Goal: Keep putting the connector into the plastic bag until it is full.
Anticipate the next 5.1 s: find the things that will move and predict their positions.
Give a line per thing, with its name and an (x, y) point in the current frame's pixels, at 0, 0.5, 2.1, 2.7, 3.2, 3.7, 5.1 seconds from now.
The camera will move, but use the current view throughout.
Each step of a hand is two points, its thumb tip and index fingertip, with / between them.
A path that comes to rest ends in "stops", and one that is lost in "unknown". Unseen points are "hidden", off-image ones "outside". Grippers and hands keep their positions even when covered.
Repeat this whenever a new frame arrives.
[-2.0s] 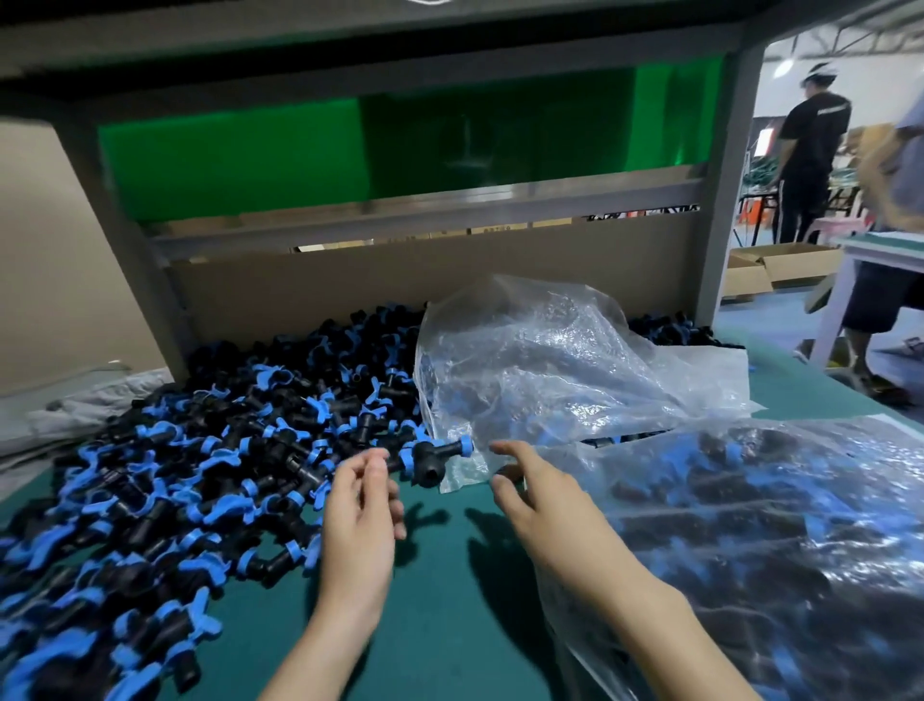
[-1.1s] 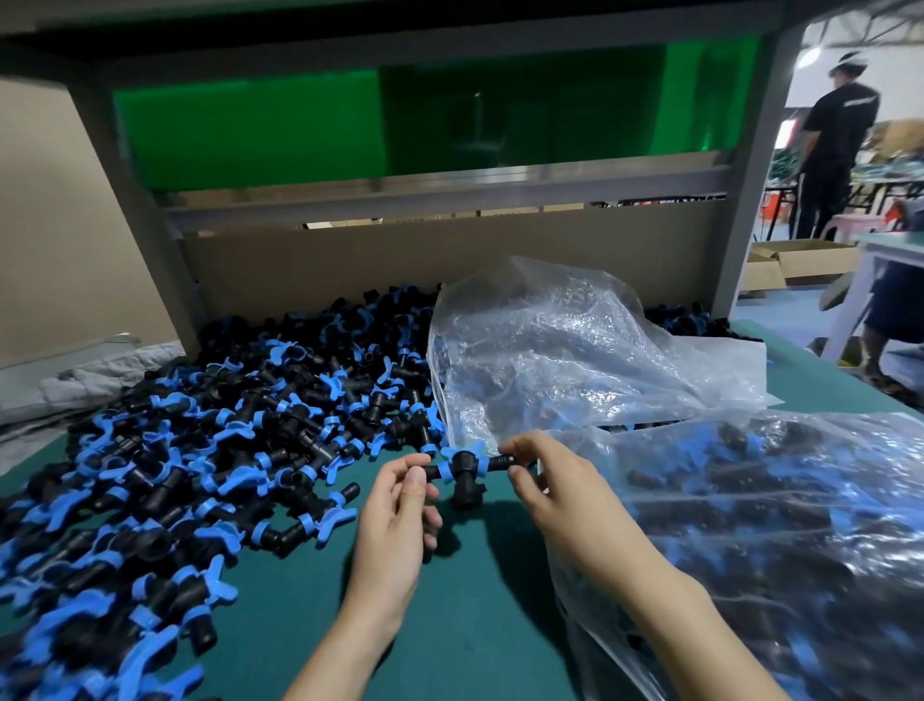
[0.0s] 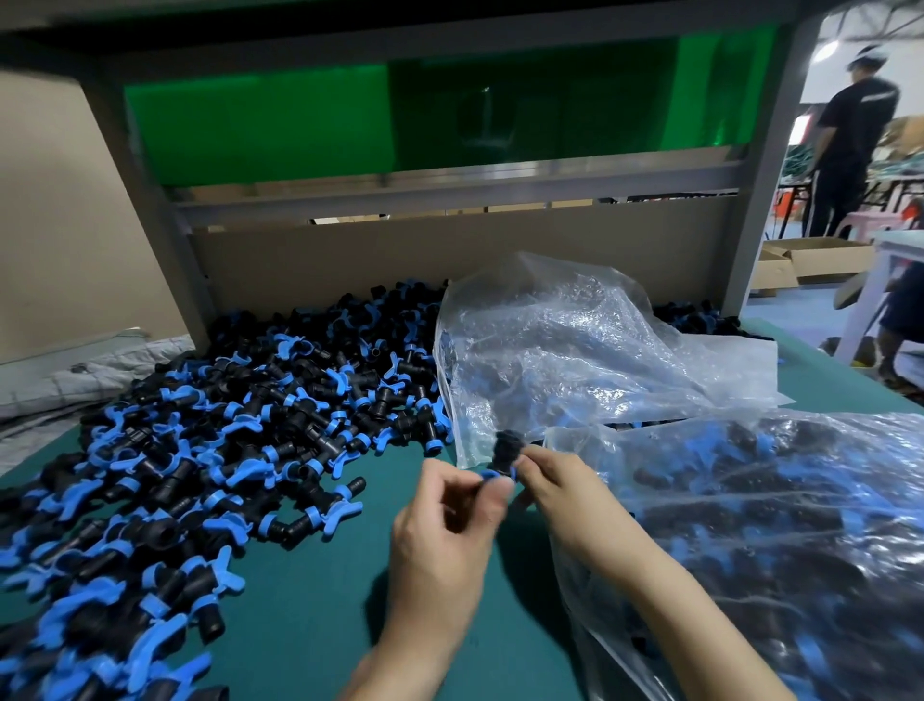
clear plastic bag filled with connectors: (765, 549) (765, 549) outside outside (823, 595) (814, 580) (808, 580)
left hand: (504, 486)/(480, 486) (519, 499)/(499, 489) unknown
right hand: (518, 460)/(501, 483) (529, 464)/(495, 430) (559, 429)/(561, 462) (577, 435)/(574, 469) (563, 469)/(528, 484) (584, 484)/(556, 495) (532, 470)/(515, 473)

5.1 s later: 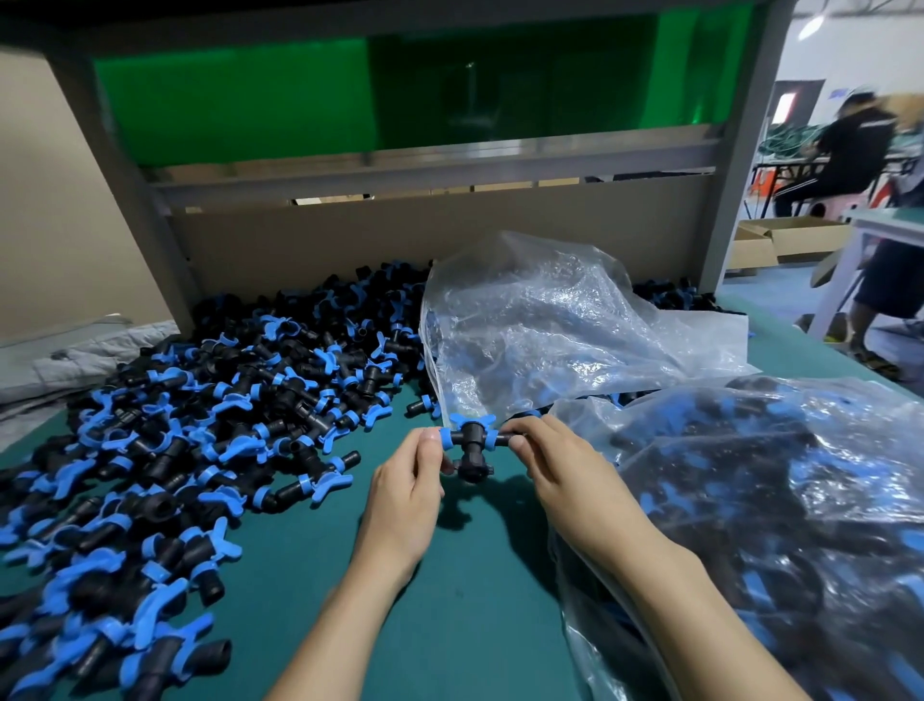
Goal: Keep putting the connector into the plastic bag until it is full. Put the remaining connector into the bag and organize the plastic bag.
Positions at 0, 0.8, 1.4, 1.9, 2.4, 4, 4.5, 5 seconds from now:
clear plastic bag filled with connectors: (758, 528) (758, 528) (758, 528) (758, 528) (774, 531) (889, 553) (788, 529) (773, 520)
black and blue valve connector: (472, 442) (478, 452) (487, 452) (485, 457) (452, 458) hidden hidden hidden
left hand: (429, 435)/(445, 450) (437, 431)/(427, 483) (444, 440)/(430, 478) (453, 452)/(450, 469) (414, 440)/(416, 471) unknown
right hand: (512, 437)/(497, 441) (523, 430)/(520, 478) (521, 437)/(535, 469) (522, 445)/(517, 450) (502, 454)/(544, 504) (506, 318)/(561, 418) (520, 410)/(507, 464) (542, 431)/(537, 472)

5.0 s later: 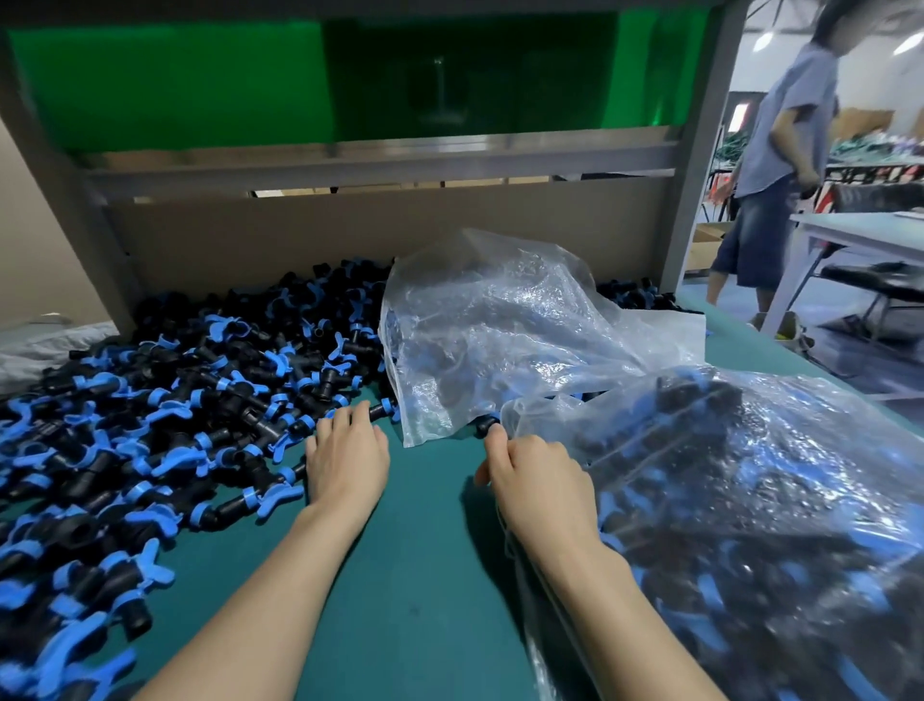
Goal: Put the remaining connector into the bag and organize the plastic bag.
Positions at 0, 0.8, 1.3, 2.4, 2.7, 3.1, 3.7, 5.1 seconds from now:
black and blue valve connector: (388, 409) (384, 429) (421, 456) (444, 461) (457, 459) (452, 462) (441, 453) (441, 441)
left hand: (372, 422)/(358, 398) (336, 433)/(352, 452) (373, 433)/(368, 474) (400, 442)/(368, 513) (403, 451)/(376, 500) (402, 451)/(381, 501) (397, 446)/(394, 475) (403, 456)/(416, 437)
right hand: (503, 435)/(498, 477) (491, 423)/(483, 447) (468, 437)/(475, 467) (489, 429)/(502, 470) (497, 431)/(507, 467) (501, 433)/(500, 456) (483, 426)/(488, 463) (476, 453)/(467, 415)

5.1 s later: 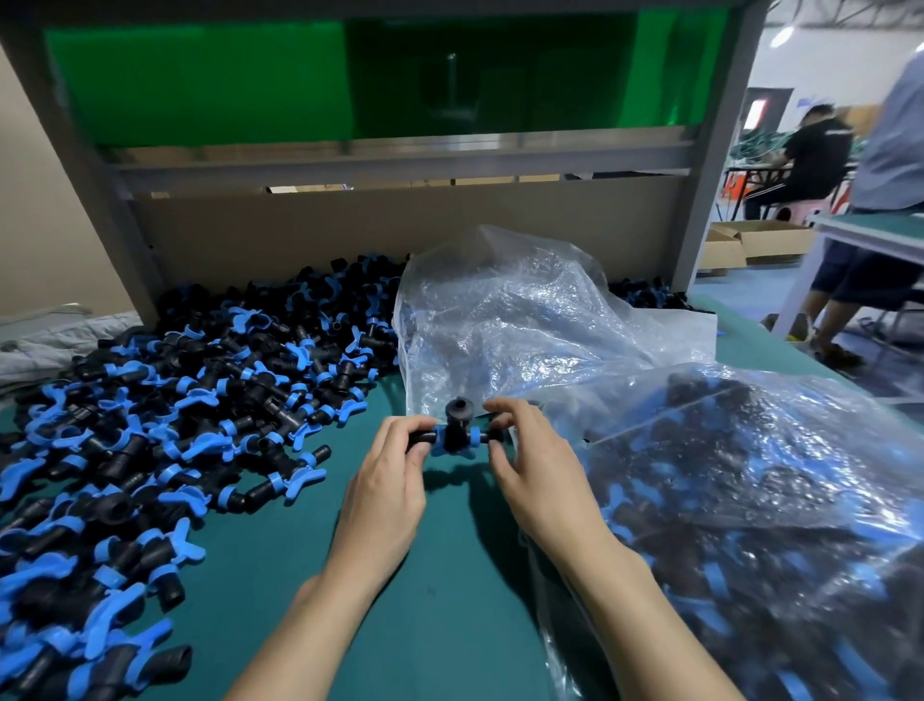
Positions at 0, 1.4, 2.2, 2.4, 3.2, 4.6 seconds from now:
clear plastic bag filled with connectors: (744, 517) hidden hidden hidden (710, 517) (710, 517)

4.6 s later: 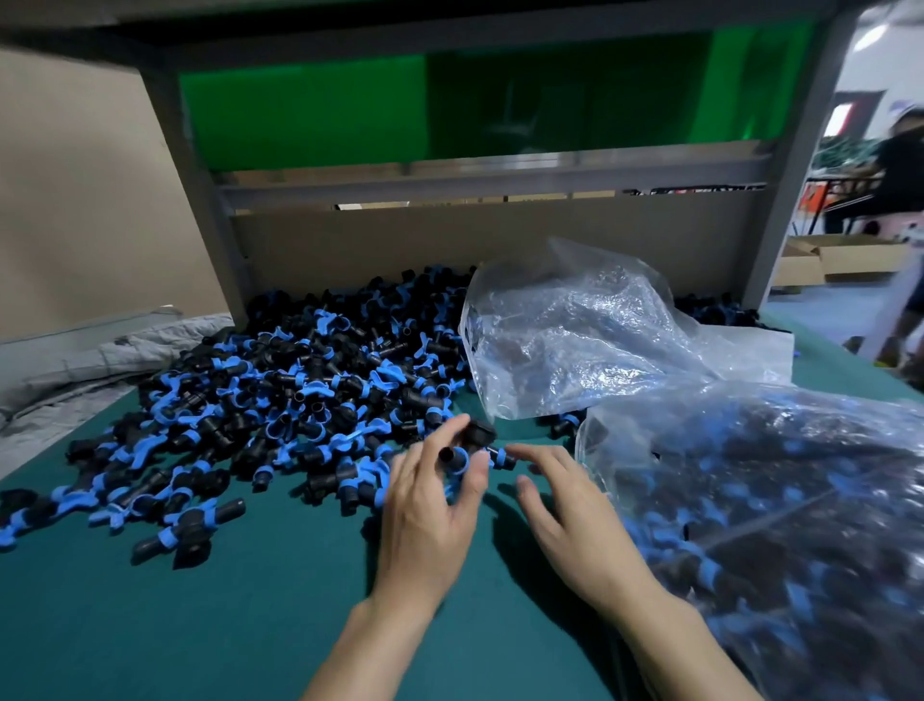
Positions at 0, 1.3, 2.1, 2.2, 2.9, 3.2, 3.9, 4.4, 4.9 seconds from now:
clear plastic bag filled with connectors: (780, 535) (780, 535) (780, 535) (780, 535) (780, 535) (780, 535) (830, 542) (821, 520) hidden
black and blue valve connector: (475, 448) (515, 463) (546, 456) (556, 467) (544, 490) (507, 451) (480, 456) (524, 477) hidden
left hand: (482, 450)/(466, 416) (473, 468)/(487, 457) (522, 475)/(516, 470) (566, 515)/(544, 490) (554, 501)/(547, 467) (457, 458)/(479, 444) (444, 453)/(451, 460) (489, 457)/(500, 477) unknown
right hand: (517, 479)/(500, 453) (537, 468)/(537, 433) (556, 465)/(562, 431) (552, 469)/(542, 441) (534, 477)/(533, 453) (542, 447)/(523, 452) (515, 441)/(519, 457) (552, 371)/(564, 433) unknown

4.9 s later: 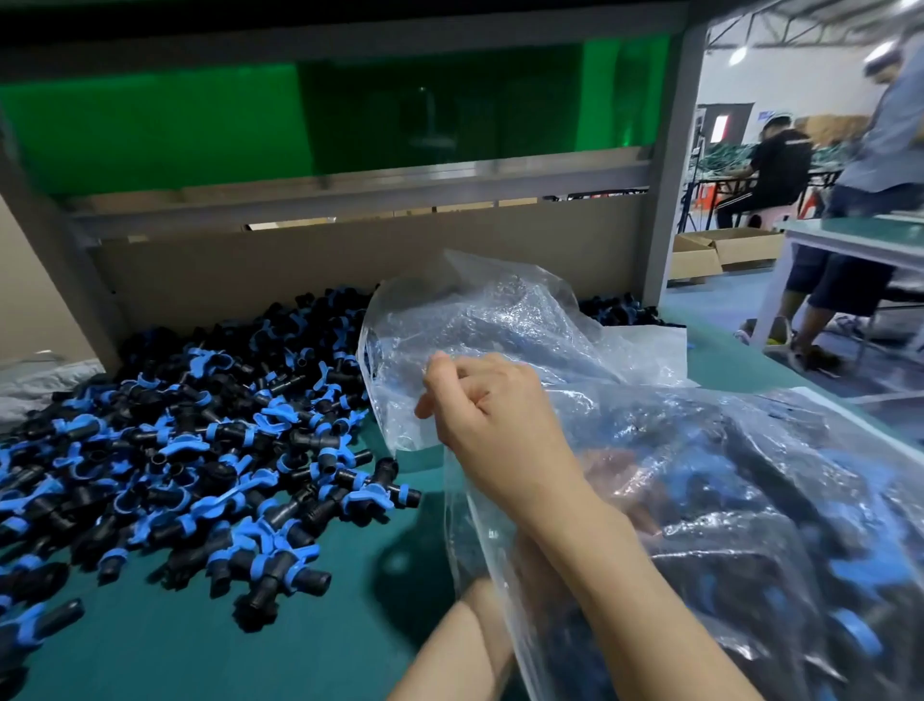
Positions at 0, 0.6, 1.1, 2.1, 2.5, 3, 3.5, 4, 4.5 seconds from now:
black and blue valve connector: (374, 494) (374, 494) (372, 489) (367, 479) (375, 422) (380, 428) (386, 426) (396, 416) (386, 420)

